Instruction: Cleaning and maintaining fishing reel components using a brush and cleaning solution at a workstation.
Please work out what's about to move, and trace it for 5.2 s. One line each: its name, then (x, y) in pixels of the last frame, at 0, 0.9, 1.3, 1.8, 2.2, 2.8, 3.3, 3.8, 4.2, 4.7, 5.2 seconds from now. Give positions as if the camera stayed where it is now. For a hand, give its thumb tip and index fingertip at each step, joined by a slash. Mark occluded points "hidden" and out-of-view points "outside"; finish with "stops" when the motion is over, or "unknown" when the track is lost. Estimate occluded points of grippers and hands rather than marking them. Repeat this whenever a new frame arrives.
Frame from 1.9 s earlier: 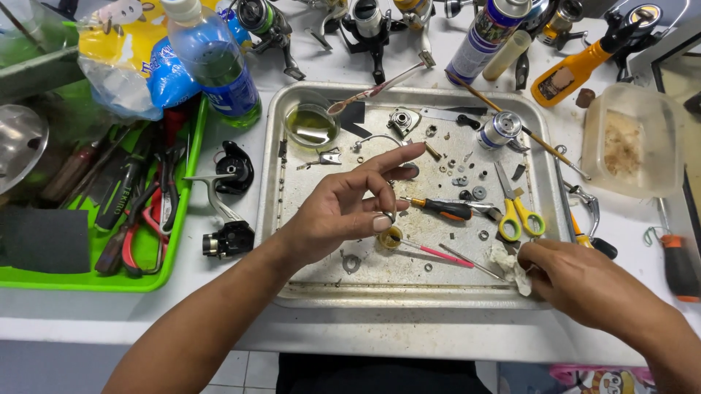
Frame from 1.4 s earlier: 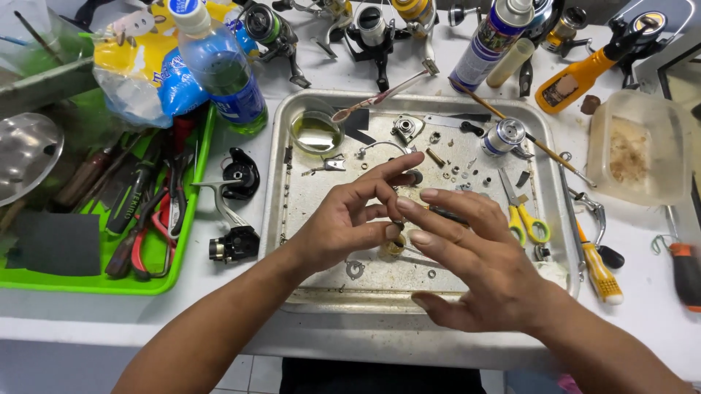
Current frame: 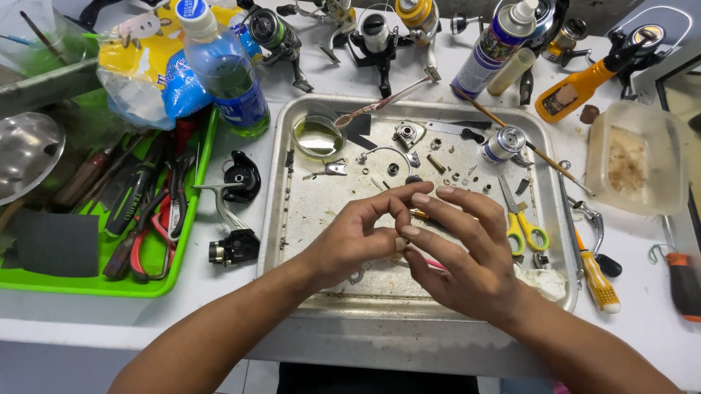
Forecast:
small metal ball bearing: (402, 236) (385, 212) (385, 210) (385, 208) (386, 208) (387, 209) (387, 209) (388, 207) (389, 206) hidden hidden
left hand: (403, 240)/(400, 236) (387, 220)/(388, 215) (395, 235)/(405, 226) (388, 213)/(384, 211) (392, 225)/(410, 188) (398, 228)/(409, 224) (386, 214)/(386, 208) (397, 222)/(398, 220) (387, 214)/(386, 209) (406, 241)/(427, 204) (408, 235)/(427, 194)
right hand: (408, 243)/(409, 229) (396, 298)/(413, 233) (396, 304)/(409, 225) (398, 308)/(412, 225) (407, 312)/(413, 214) (406, 317)/(419, 222) (451, 311)/(451, 224) (431, 318)/(438, 215) (458, 310)/(459, 211) (416, 321)/(424, 219) (410, 320)/(409, 211)

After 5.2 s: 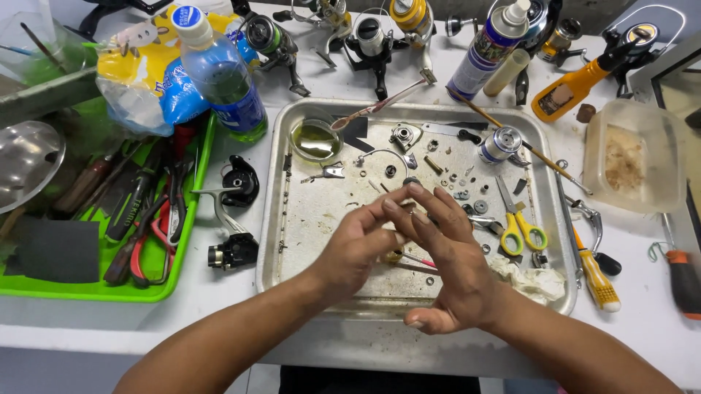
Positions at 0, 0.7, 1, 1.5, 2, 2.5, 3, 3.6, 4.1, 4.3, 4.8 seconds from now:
left hand: (404, 237)/(423, 196) (395, 229)/(415, 205) (393, 226)/(408, 213) (375, 205)/(375, 201) (395, 223)/(411, 204) (384, 213)/(382, 211) (390, 218)/(393, 214) (377, 204)/(376, 202) (401, 234)/(420, 207) (383, 208)/(376, 207) (401, 230)/(415, 194)
right hand: (407, 321)/(404, 213) (411, 311)/(408, 209) (412, 319)/(421, 218) (441, 310)/(430, 221) (413, 315)/(416, 217) (415, 318)/(415, 220) (414, 320)/(417, 221) (428, 321)/(426, 224) (409, 323)/(410, 216) (420, 324)/(426, 226) (410, 318)/(414, 218)

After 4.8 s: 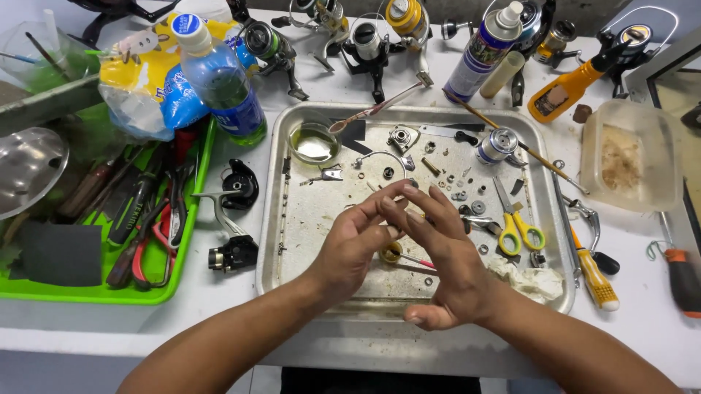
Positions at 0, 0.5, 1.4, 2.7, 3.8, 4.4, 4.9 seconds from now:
small metal ball bearing: hidden hidden hidden (374, 203) (385, 212) (377, 204) (378, 204)
left hand: (398, 230)/(411, 195) (387, 210)/(396, 216) (375, 204)/(377, 209) (374, 205)/(370, 205) (384, 214)/(385, 215) (377, 208)/(373, 207) (399, 229)/(414, 187)
right hand: (406, 317)/(409, 218) (405, 320)/(410, 220) (415, 319)/(415, 219) (410, 324)/(414, 226) (409, 320)/(414, 227) (415, 318)/(418, 230) (404, 326)/(399, 220)

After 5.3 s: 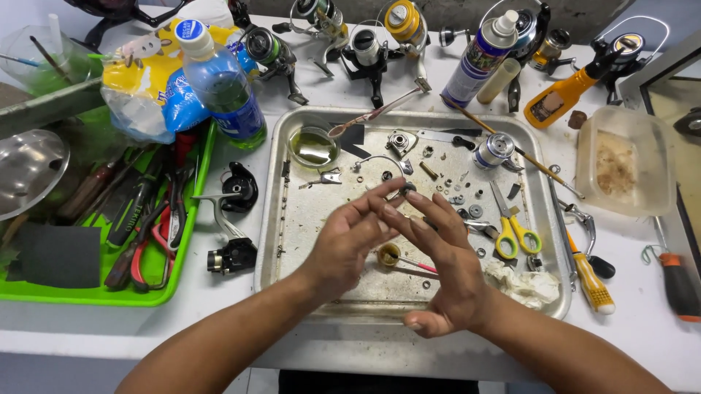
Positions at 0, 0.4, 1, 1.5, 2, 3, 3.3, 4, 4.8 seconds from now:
left hand: (389, 218)/(395, 224) (376, 210)/(375, 209) (391, 218)/(409, 205) (384, 214)/(387, 215) (377, 209)/(381, 209) (375, 211)/(370, 207) (378, 214)/(376, 210) (394, 223)/(397, 224) (373, 206)/(372, 204)

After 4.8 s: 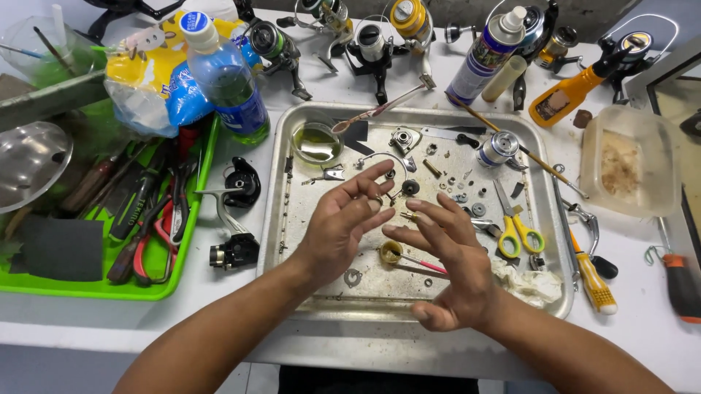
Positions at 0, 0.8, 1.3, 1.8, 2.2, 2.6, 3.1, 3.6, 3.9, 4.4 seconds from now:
crumpled white tissue: (527, 285) (527, 285) (518, 289) (535, 281) (489, 275) (472, 273) (479, 265) (473, 262) (474, 258) (508, 254)
left hand: (378, 203)/(377, 202) (413, 237)/(413, 198) (420, 244)/(423, 223) (512, 320)/(515, 253) (466, 273)/(486, 265) (456, 261)/(469, 245) (453, 256)/(467, 246) (450, 242)/(458, 238) (449, 237)/(456, 239) (387, 272)/(394, 222)
right hand: (414, 314)/(424, 221) (469, 226)/(473, 213) (526, 296)/(537, 266) (545, 290)/(543, 281) (496, 271)/(497, 255) (494, 258)/(491, 246) (473, 249)/(475, 233) (471, 249)/(462, 244) (477, 247)/(469, 237) (516, 256)/(512, 244)

